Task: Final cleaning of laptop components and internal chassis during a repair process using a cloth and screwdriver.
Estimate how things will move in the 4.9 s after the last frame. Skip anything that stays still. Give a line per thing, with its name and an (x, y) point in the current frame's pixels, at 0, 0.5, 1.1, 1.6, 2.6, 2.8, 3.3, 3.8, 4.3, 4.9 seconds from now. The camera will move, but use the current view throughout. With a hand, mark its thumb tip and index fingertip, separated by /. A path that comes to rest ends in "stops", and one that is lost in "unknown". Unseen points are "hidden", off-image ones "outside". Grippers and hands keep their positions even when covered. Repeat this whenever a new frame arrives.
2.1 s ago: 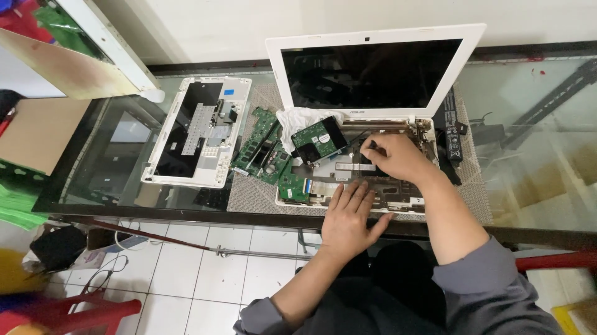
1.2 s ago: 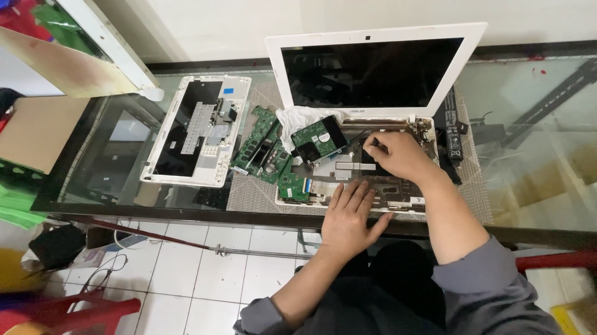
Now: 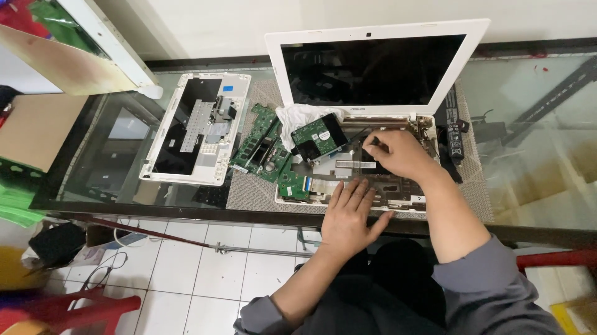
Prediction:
small black cleaning brush: (380, 144) (379, 147) (380, 145) (370, 152) (387, 125) (389, 127) (390, 126) (394, 124) (395, 128) hidden
left hand: (392, 211)/(375, 189) (392, 211)/(373, 189) (391, 211)/(374, 190) (391, 212)/(374, 190) (381, 203)/(371, 191) (375, 192)/(367, 174) (401, 200)/(383, 180) (415, 214)/(391, 176) (407, 208)/(388, 181) (375, 213)/(353, 176)
right hand: (369, 145)/(363, 149) (369, 150)/(365, 155) (366, 145)/(363, 149) (358, 157)/(353, 157) (376, 124)/(379, 132) (384, 116)/(387, 126) (382, 116)/(387, 124) (390, 111)/(391, 121) (386, 125)/(383, 128) (410, 204)/(397, 184)

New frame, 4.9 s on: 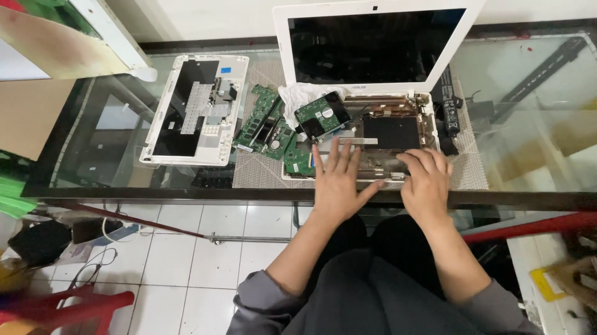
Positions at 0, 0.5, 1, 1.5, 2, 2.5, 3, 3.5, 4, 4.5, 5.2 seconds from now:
hard drive with green circuit board: (323, 115) (323, 115) (323, 115) (323, 115) (323, 115) (323, 115) (323, 115) (323, 115) (326, 117) (330, 114) (332, 130)
white flat ribbon cable: (321, 162) (321, 162) (321, 162) (348, 157) (345, 155) (345, 166) (342, 167) stops
left hand: (382, 183)/(359, 149) (364, 174)/(342, 157) (346, 171)/(341, 150) (353, 146)/(353, 145) (345, 162)/(347, 143) (340, 170)/(341, 154) (336, 167)/(339, 163) (334, 140)/(311, 105) (329, 138)/(311, 102) (340, 136)/(316, 100) (345, 148)/(314, 120)

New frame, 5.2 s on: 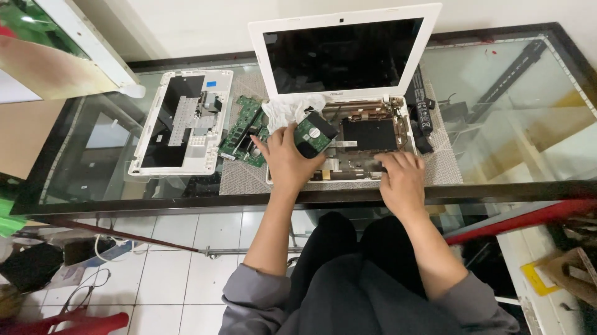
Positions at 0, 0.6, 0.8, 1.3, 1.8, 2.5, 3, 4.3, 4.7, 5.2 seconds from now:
hard drive with green circuit board: (312, 135) (298, 136) (299, 136) (294, 138) stops
left hand: (325, 150)/(294, 126) (313, 149)/(282, 127) (314, 149)/(283, 127) (369, 137)/(367, 130) (374, 128)/(369, 123) (377, 127)/(372, 123) (354, 132)/(349, 129) (345, 137)/(341, 132) (339, 130)/(335, 125) (333, 126)/(333, 126)

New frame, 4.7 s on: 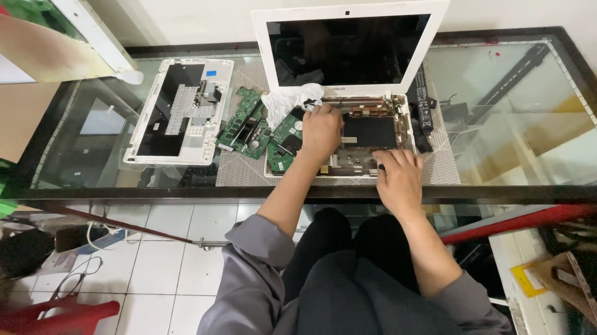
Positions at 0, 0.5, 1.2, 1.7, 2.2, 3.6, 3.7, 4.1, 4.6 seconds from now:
left hand: (339, 125)/(336, 120) (333, 121)/(333, 121) (339, 130)/(337, 130) (349, 149)/(346, 134) (371, 185)/(356, 159) (362, 182)/(353, 165) (362, 183)/(354, 165) (353, 187)/(348, 173) (353, 189)/(347, 173)
right hand: (381, 168)/(374, 156) (381, 168)/(375, 157) (381, 167)/(374, 156) (381, 167)/(375, 157) (381, 166)/(375, 155) (316, 133)/(314, 127) (299, 116)/(297, 107) (283, 111)/(291, 109) (296, 91)/(294, 92)

